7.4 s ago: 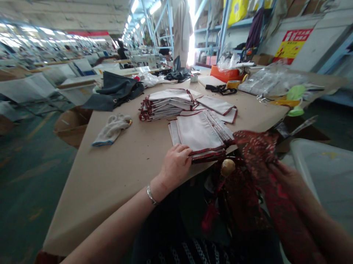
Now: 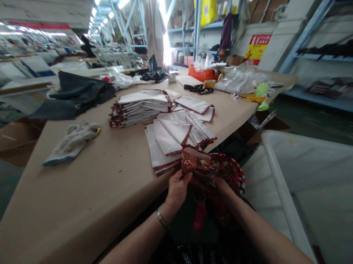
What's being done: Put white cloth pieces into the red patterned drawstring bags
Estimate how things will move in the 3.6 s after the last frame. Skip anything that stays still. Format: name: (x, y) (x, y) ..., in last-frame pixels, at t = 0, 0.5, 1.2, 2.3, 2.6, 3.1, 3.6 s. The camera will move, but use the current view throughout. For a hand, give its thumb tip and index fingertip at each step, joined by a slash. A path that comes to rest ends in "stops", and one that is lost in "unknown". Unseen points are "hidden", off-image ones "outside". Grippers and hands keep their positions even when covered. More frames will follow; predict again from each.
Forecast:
red patterned bag with white lining: (199, 167) (218, 152) (223, 186) hidden hidden hidden hidden
red patterned bag with white lining: hidden hidden (177, 128) (153, 138) (153, 141) (143, 142) (141, 148)
left hand: (192, 173)/(192, 171) (193, 170)/(195, 167) (191, 128)/(190, 127) (145, 155)/(147, 156) (141, 159)/(144, 159) (149, 160)/(151, 158) (155, 165)/(151, 145)
right hand: (208, 176)/(205, 179) (227, 153)/(223, 150) (234, 178)/(234, 172) (165, 158)/(161, 152) (168, 156)/(167, 157) (162, 153)/(161, 155) (155, 152)/(157, 156)

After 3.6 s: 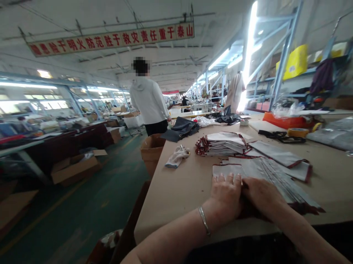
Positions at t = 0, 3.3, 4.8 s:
red patterned bag with white lining: (231, 177) (285, 236) hidden
left hand: (243, 197)/(241, 178) (280, 242)/(275, 234) (249, 193)/(250, 195)
right hand: (242, 186)/(241, 191) (321, 261)/(309, 251) (274, 200)/(265, 193)

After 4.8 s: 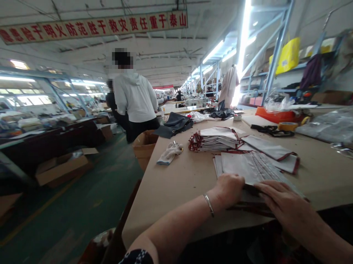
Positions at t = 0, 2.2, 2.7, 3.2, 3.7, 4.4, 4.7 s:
red patterned bag with white lining: (243, 173) hidden (298, 249) (267, 233) hidden hidden hidden

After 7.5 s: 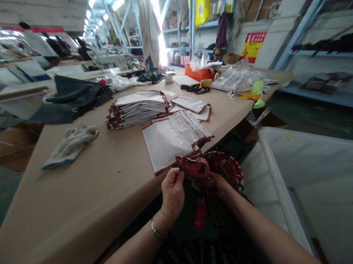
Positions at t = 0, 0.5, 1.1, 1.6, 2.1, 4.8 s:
red patterned bag with white lining: (196, 171) (192, 161) (189, 173) (257, 113) (220, 199) hidden
red patterned bag with white lining: (165, 145) (165, 145) (165, 145) (165, 145) (167, 143) (205, 172)
left hand: (185, 169)/(185, 172) (186, 170)/(185, 172) (183, 185)/(183, 180) (157, 167)/(157, 164) (159, 172)/(161, 174) (195, 171)/(196, 170)
right hand: (206, 169)/(202, 170) (203, 170)/(201, 172) (207, 176)/(205, 170) (260, 125)/(243, 126) (225, 169)/(224, 161) unknown

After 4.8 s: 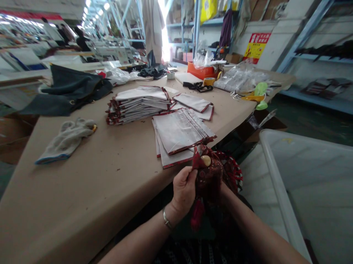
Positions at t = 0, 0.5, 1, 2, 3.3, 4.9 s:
red patterned bag with white lining: (207, 173) (193, 176) (200, 182) (219, 199) hidden hidden
red patterned bag with white lining: (178, 132) (178, 132) (178, 132) (171, 129) (213, 166) (226, 137)
left hand: (197, 172)/(198, 171) (177, 175)/(179, 181) (168, 140)/(171, 138) (164, 141)/(168, 142) (201, 160)/(199, 161) (189, 156)/(187, 153)

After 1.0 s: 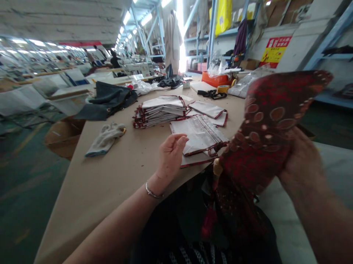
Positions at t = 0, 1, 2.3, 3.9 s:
red patterned bag with white lining: (213, 183) (232, 200) hidden hidden
red patterned bag with white lining: (193, 135) (187, 133) (226, 167) (240, 141)
left hand: (188, 140)/(189, 140) (181, 142)/(185, 144) (216, 160)/(214, 161) (204, 156)/(203, 154)

